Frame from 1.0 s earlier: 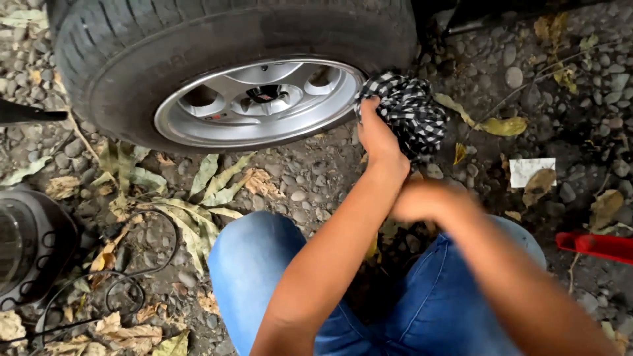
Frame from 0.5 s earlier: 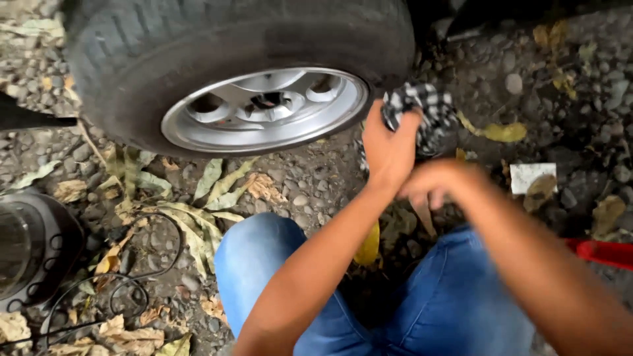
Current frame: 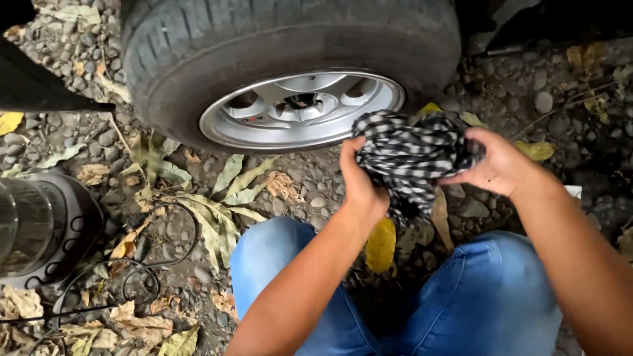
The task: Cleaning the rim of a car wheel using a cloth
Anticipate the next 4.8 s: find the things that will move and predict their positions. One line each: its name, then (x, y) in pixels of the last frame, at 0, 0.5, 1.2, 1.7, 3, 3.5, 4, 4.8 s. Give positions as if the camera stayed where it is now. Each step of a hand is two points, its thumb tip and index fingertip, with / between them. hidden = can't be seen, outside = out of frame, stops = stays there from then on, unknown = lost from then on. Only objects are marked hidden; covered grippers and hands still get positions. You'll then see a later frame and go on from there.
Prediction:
black and white checkered cloth: (413, 156) (366, 151) (352, 145) (376, 136) (241, 149) (249, 153) (258, 143) (322, 159)
left hand: (363, 138)/(389, 138) (342, 101)/(329, 124) (321, 130)/(322, 148) (362, 115)/(361, 117) (196, 153)/(203, 141) (221, 152)/(212, 146) (252, 157)/(231, 146) (311, 152)/(300, 154)
right hand: (454, 136)/(431, 141) (364, 155)/(370, 153) (357, 131)/(358, 143) (384, 126)/(378, 133) (241, 156)/(247, 130) (243, 155)/(253, 145) (276, 154)/(278, 157) (320, 152)/(317, 160)

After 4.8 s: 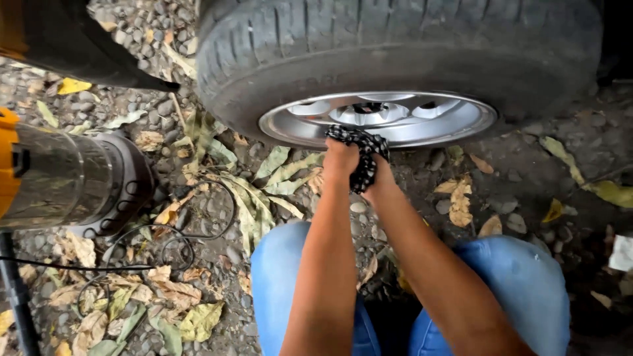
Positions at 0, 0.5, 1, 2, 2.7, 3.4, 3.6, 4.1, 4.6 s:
black and white checkered cloth: (362, 153) (411, 153) (440, 143) (472, 206) (556, 211) (547, 204) (585, 207) (600, 249) (566, 259)
left hand: (351, 143)/(338, 143) (406, 139)/(398, 133) (423, 125)/(413, 107) (446, 172)/(425, 181) (421, 153)/(444, 188) (429, 145)/(446, 189) (471, 148)/(471, 182) (550, 237)/(507, 188) (573, 274)/(561, 221)
right hand: (362, 146)/(356, 153) (420, 152)/(426, 168) (442, 150)/(470, 151) (480, 192)/(500, 177) (608, 204)/(565, 195) (610, 207)/(554, 186) outside/(605, 188) outside (567, 272)/(580, 284)

